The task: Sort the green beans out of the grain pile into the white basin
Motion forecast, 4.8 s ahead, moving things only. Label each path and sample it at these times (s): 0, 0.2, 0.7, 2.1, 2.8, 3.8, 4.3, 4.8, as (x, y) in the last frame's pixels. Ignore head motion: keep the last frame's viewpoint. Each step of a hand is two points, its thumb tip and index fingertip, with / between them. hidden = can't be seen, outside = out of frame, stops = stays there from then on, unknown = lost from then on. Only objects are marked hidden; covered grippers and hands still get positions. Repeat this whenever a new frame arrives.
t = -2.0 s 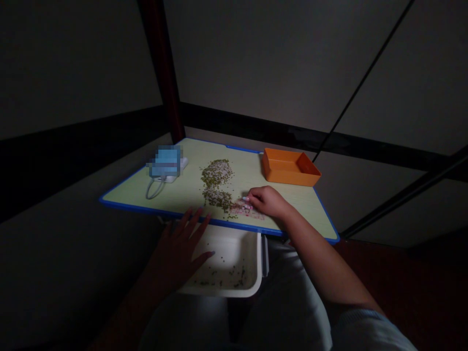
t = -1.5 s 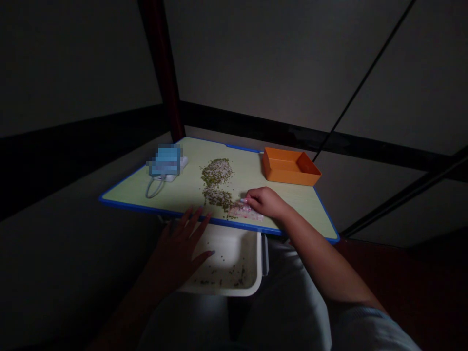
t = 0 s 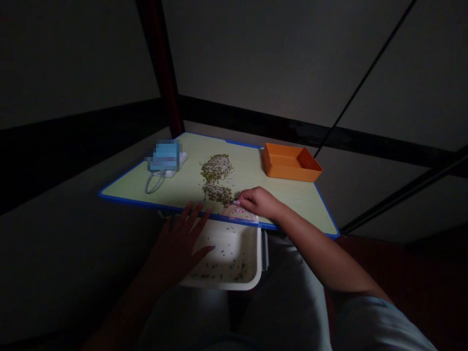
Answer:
pink transparent protractor: (239, 212) (240, 205) (235, 206) (263, 200) (265, 201) (263, 203) (262, 213) (262, 213)
left hand: (212, 244)/(210, 212) (212, 244)/(209, 212) (211, 243)/(203, 210) (203, 242)/(202, 209) stops
right hand: (237, 202)/(245, 208) (238, 198)/(241, 204) (231, 199)/(235, 205) (263, 190)/(267, 197) (265, 190)/(268, 197) (263, 193)/(268, 200) (258, 202)/(270, 206) (258, 203)/(265, 208)

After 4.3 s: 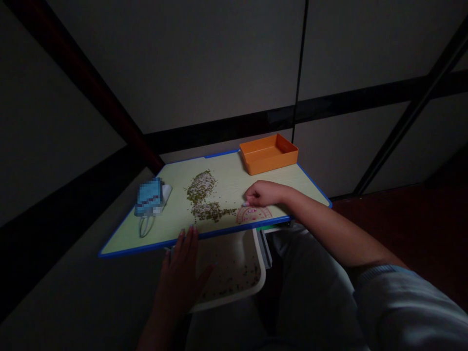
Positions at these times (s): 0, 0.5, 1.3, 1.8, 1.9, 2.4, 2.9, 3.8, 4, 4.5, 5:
pink transparent protractor: (253, 214) (253, 214) (253, 201) (249, 204) (251, 203) (251, 209) (252, 205) (253, 200) (254, 198) (254, 200) (253, 202)
right hand: (246, 205)/(258, 204) (245, 206)/(254, 208) (250, 191)/(256, 196) (244, 195)/(251, 200) (246, 194)/(253, 199) (245, 202)/(255, 202) (249, 197)/(258, 198) (250, 189)/(258, 194) (251, 189)/(258, 193) (250, 191)/(259, 195) (249, 193)/(257, 197)

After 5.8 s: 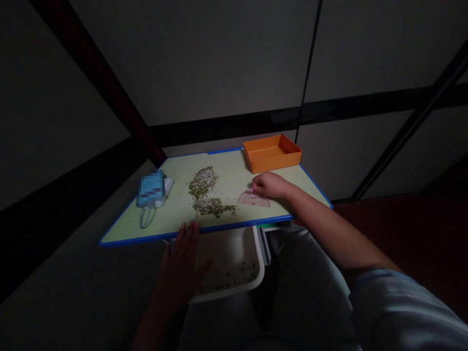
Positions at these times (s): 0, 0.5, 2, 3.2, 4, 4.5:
pink transparent protractor: (253, 199) (249, 190) (250, 202) (251, 194) (252, 199) (250, 202)

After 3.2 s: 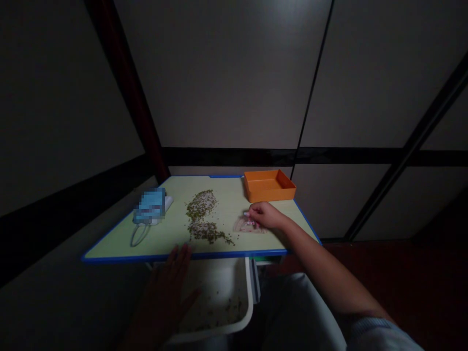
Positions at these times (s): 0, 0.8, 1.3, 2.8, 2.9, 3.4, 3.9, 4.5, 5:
pink transparent protractor: (248, 223) (248, 228) (247, 231) (244, 233) (244, 232) (244, 229) (244, 229) (244, 231) (246, 233)
right hand: (247, 215)/(253, 221) (252, 219)/(253, 225) (250, 222)/(252, 229) (248, 223)/(251, 229) (249, 222)/(251, 228) (250, 220)/(253, 224) (247, 223)/(255, 225) (246, 226)/(256, 228) (245, 226)/(255, 230)

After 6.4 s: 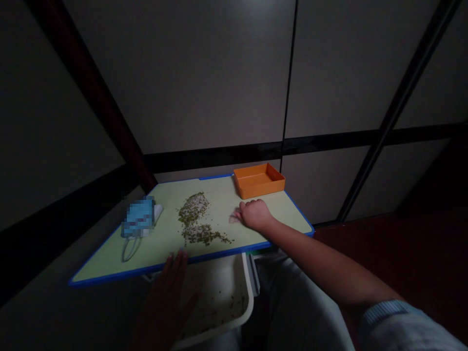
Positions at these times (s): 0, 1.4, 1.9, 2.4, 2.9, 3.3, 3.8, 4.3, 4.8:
pink transparent protractor: (235, 216) (223, 222) (226, 225) (234, 219) (229, 222) (231, 226) (232, 228) (234, 229) (237, 230)
right hand: (235, 216)/(244, 211) (220, 218)/(226, 213) (223, 221)/(230, 215) (232, 211)/(238, 211) (228, 216)/(235, 213) (229, 218)/(236, 215) (229, 221)/(237, 218) (230, 223)/(238, 220) (235, 223)/(243, 222)

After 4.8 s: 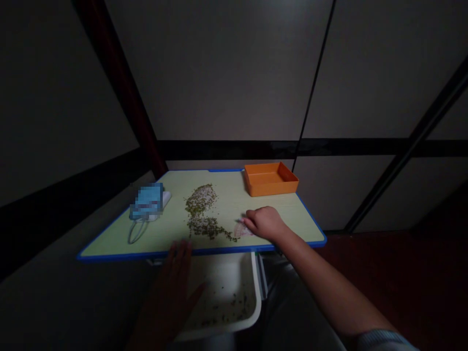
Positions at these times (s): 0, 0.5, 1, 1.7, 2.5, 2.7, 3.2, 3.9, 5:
pink transparent protractor: (243, 228) (243, 230) (244, 232) (244, 237) (245, 238) (245, 236) (245, 234) (246, 230) (240, 238)
right hand: (242, 221)/(250, 221) (243, 221)/(252, 226) (244, 222)/(254, 231) (242, 227)/(254, 236) (244, 226)/(257, 236) (245, 225)/(258, 235) (247, 224)/(258, 234) (247, 220)/(256, 231) (237, 228)/(250, 238)

